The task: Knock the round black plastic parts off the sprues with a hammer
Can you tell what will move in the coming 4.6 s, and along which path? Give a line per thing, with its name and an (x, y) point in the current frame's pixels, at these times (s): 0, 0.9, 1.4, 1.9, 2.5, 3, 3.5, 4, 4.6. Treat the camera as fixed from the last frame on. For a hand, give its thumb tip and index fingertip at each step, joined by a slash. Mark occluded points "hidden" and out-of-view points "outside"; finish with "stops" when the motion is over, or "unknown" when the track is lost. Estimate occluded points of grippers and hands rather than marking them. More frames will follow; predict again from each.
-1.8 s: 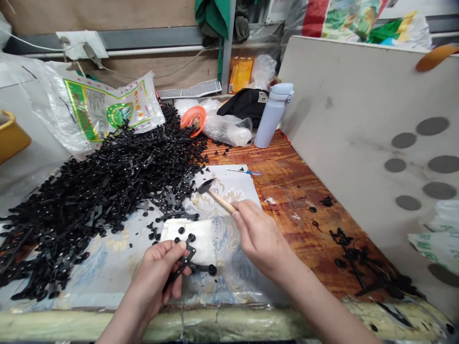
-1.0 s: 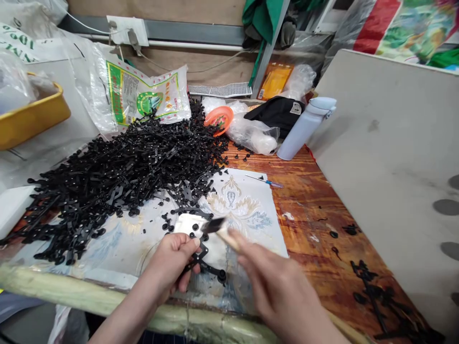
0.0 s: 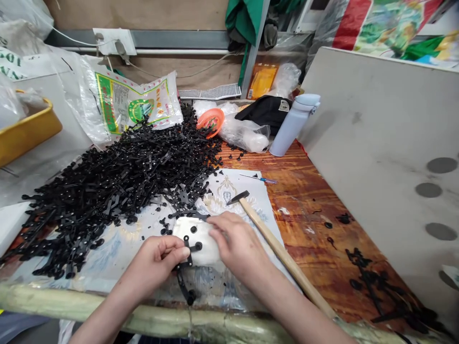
wooden-handled hammer: (269, 238) (252, 211) (251, 210) (252, 210) (244, 214) (212, 248) (222, 238) (230, 225) (205, 233)
right hand: (215, 228)/(208, 221) (251, 218)/(253, 216) (252, 218)/(254, 216) (253, 219)/(254, 216) (247, 224)/(241, 223) (231, 255)/(214, 237) (232, 257)/(215, 236) (227, 234)/(220, 223) (204, 250)/(198, 246)

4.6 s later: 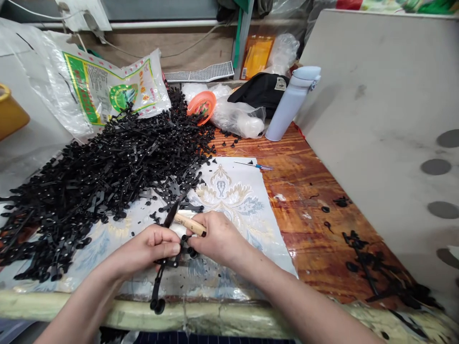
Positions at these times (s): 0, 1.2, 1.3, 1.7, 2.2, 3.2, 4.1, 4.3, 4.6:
wooden-handled hammer: (195, 226) (194, 227) (193, 227) (194, 227) (193, 225) (206, 238) (224, 212) (237, 201) (270, 231)
black plastic sprue: (164, 265) (162, 260) (161, 260) (157, 263) (161, 255) (159, 263) (157, 259) (157, 256) (160, 256)
right hand: (196, 243)/(190, 240) (196, 242)/(193, 240) (196, 242)/(193, 240) (197, 241)/(192, 238) (196, 242)/(193, 239) (219, 249)/(200, 229) (233, 219)/(221, 202) (241, 207)/(237, 193) (196, 235)/(191, 233)

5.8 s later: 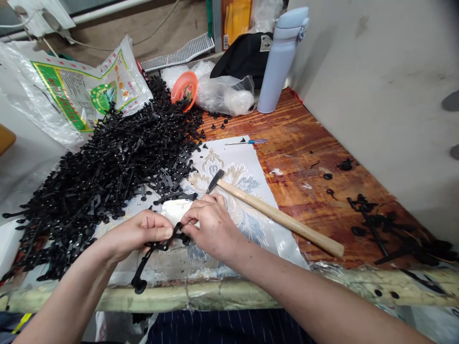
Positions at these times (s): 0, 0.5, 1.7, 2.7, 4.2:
wooden-handled hammer: (265, 208) (265, 208) (265, 208) (201, 221) (198, 216)
right hand: (185, 226)/(184, 231) (184, 226)/(185, 231) (184, 226)/(183, 230) (214, 227)/(204, 228) (219, 223)/(205, 205)

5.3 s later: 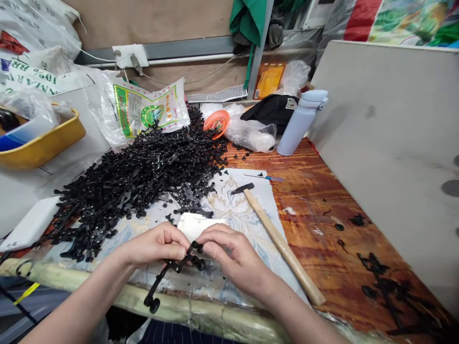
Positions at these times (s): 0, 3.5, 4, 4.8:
handful of round black plastic parts: hidden hidden (196, 213) (195, 231)
right hand: (206, 243)/(197, 245) (211, 158)/(214, 153) (188, 206)/(187, 209) (213, 226)/(204, 227)

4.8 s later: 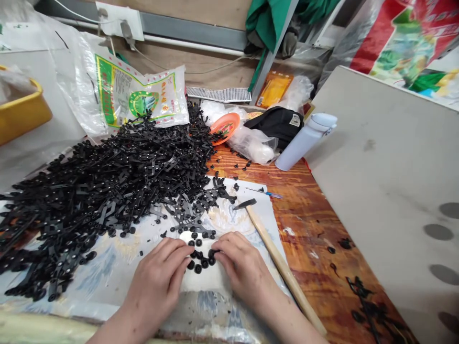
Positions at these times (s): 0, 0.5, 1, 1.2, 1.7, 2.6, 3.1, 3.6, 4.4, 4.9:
handful of round black plastic parts: (202, 258) (201, 257) (191, 253) (196, 258) (196, 257) (199, 256) stops
left hand: (186, 256)/(195, 251) (183, 249)/(190, 252) (177, 267)/(184, 264) (171, 267)/(179, 263) (182, 249)/(187, 255) (177, 269)/(184, 272) (178, 252)/(181, 266) (183, 264)/(188, 263) (185, 267)/(190, 264) (181, 273)/(188, 279)
right hand: (222, 252)/(212, 252) (220, 256)/(210, 253) (196, 258)/(200, 263) (205, 246)/(203, 249) (204, 245)/(198, 244) (204, 275)/(197, 285) (228, 267)/(220, 265) (227, 266)/(219, 265) (209, 259)/(203, 263) (206, 261)/(203, 264)

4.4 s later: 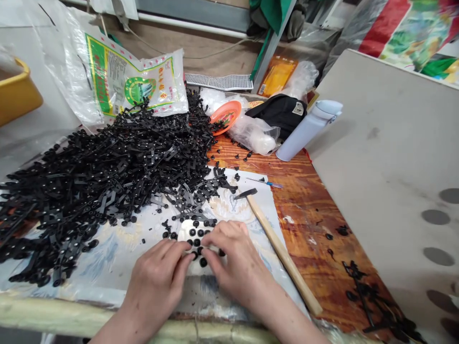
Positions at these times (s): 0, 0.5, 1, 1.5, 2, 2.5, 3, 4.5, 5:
wooden-handled hammer: (275, 243) (275, 243) (275, 243) (275, 243) (275, 243) (275, 243) (275, 243) (257, 269) (252, 271)
black plastic sprue: hidden hidden (188, 209) (192, 198) (197, 259) (197, 281) (198, 308) (198, 302) (195, 302)
left hand: (188, 253)/(192, 250) (183, 259)/(191, 265) (161, 256)/(168, 255) (159, 243)/(176, 246) (207, 268)/(200, 257) (177, 286)/(177, 257) (220, 307)/(210, 307) (213, 278)/(202, 287) (210, 273)/(201, 292)
right hand: (211, 246)/(205, 249) (208, 248)/(205, 251) (190, 198)/(191, 201) (196, 187)/(192, 190) (210, 282)/(208, 254) (224, 285)/(222, 284) (218, 303)/(213, 299) (263, 282)/(245, 262) (260, 285)/(244, 265)

